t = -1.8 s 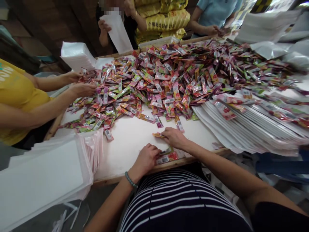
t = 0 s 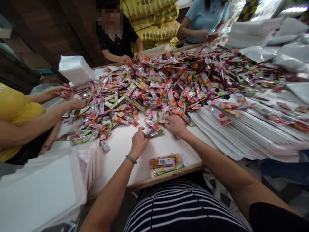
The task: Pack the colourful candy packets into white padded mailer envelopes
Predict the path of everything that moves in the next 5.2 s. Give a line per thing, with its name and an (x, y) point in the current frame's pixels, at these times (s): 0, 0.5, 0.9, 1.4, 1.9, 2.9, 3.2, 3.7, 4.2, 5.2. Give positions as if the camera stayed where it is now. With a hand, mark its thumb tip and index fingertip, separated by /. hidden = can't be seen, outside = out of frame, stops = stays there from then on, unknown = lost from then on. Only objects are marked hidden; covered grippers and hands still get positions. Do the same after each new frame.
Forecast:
white padded mailer envelope: (40, 195) (40, 195) (40, 195) (40, 195) (40, 195) (40, 195) (40, 195) (21, 209) (139, 145) (127, 148)
bunch of colourful candy packets: (166, 165) (166, 165) (166, 165) (163, 161) (162, 157) (160, 163) (161, 162) (161, 163) (171, 139) (155, 145)
left hand: (144, 139)/(145, 130) (151, 141)/(153, 136) (149, 154)/(154, 150) (150, 154)/(152, 143) (155, 158)/(152, 143) unknown

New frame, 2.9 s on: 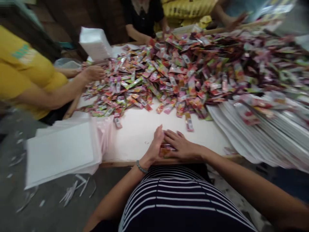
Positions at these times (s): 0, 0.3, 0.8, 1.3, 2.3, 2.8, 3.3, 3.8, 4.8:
white padded mailer envelope: (63, 153) (63, 153) (57, 149) (150, 126) (139, 126) (142, 124) (150, 117) (146, 119) (142, 142)
bunch of colourful candy packets: (167, 146) (167, 146) (168, 147) (184, 126) (165, 130) (170, 132) (159, 113) (146, 113) hidden
right hand: (167, 150)/(162, 136) (172, 151)/(163, 139) (174, 151)/(163, 140) (181, 132)/(182, 122) (160, 137)/(158, 134) (172, 130)/(167, 126) (165, 130)/(159, 107) (158, 116)/(149, 122) (198, 101)/(196, 101)

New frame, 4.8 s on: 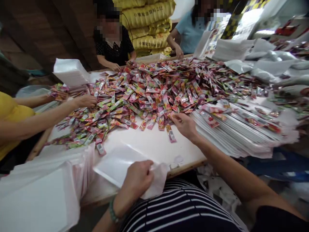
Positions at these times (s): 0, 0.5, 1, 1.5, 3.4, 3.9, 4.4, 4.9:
white padded mailer envelope: (129, 169) (142, 166) (142, 166) (142, 166) (142, 166) (142, 166) (133, 165) (133, 166)
bunch of colourful candy packets: hidden (164, 128) (165, 127) (163, 128) (162, 133) (182, 120) (184, 129) (170, 153)
left hand: (147, 174)/(155, 166) (147, 126)/(140, 119) (148, 126)/(142, 127) (165, 130)/(164, 127) (159, 122)/(158, 128) (176, 133)/(176, 135) (150, 173)/(156, 163) (147, 169)/(153, 150)
right hand: (172, 118)/(171, 118) (166, 127)/(163, 126) (169, 127)/(167, 123) (161, 124)/(159, 125) (160, 125)/(160, 129) (176, 123)/(179, 124) (181, 138)/(181, 134) (158, 158)/(153, 154)

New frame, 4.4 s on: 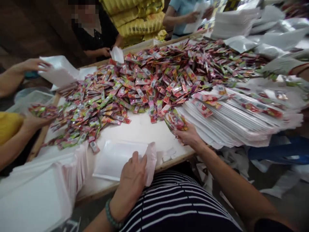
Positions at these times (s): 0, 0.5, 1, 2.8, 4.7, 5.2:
white padded mailer envelope: (124, 161) (121, 163) (130, 152) (145, 143) (117, 164) (139, 148)
bunch of colourful candy packets: (176, 121) (161, 146) (140, 136) hidden hidden hidden
pink candy packet: hidden hidden hidden hidden (135, 127) (132, 89)
left hand: (140, 168)/(147, 158) (136, 164)/(140, 146) (136, 147)/(132, 132) (137, 164)/(136, 151) (121, 172)/(119, 165) (133, 171)/(131, 162)
right hand: (173, 131)/(173, 127) (149, 153)/(145, 148) (141, 148)/(145, 145) (140, 159)/(138, 151) (138, 124)/(133, 125) (131, 103)/(122, 91)

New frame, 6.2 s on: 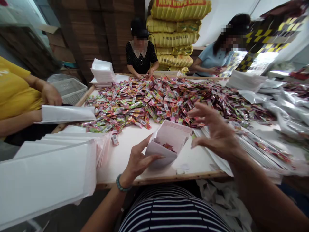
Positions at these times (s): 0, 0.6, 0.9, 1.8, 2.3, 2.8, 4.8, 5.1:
white padded mailer envelope: (167, 146) (176, 163) (181, 166) (175, 163) (176, 165) (176, 168) hidden hidden
left hand: (162, 155)/(158, 141) (168, 134)/(166, 132) (173, 134)/(172, 130) (168, 144)/(163, 138) (159, 146)/(165, 144) (156, 151)/(165, 147) (155, 151)/(149, 148) (147, 141)/(144, 139)
right hand: (181, 144)/(181, 118) (193, 134)/(191, 135) (171, 131)/(168, 131) (178, 144)/(175, 141) (185, 144)/(181, 143) (190, 160)/(186, 159) (243, 89)/(236, 90) (169, 118)/(169, 122)

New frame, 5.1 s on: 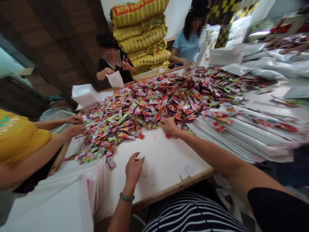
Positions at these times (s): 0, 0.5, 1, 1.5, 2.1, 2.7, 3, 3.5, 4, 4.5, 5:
bunch of pink, red and green candy packets: hidden (143, 142) (142, 152) (145, 158) (140, 164) (161, 172) (162, 174) (168, 179) (164, 179) (164, 179) (163, 176)
left hand: (143, 156)/(140, 153) (145, 144)/(139, 137) (130, 158)/(121, 154) (147, 166)/(144, 157) (143, 170)/(145, 164) (164, 177)/(166, 163) (151, 179)/(156, 173) (162, 186)/(165, 180) (137, 153)/(143, 147) (145, 162)/(145, 156) (151, 165)/(151, 157)
right hand: (160, 123)/(161, 127) (159, 142)/(155, 135) (155, 152)/(156, 146) (165, 143)/(161, 142) (159, 162)/(156, 162) (170, 148)/(170, 151) (167, 153)/(164, 153) (166, 161)/(162, 160) (149, 137)/(149, 138) (150, 150)/(147, 151) (155, 138)/(154, 141)

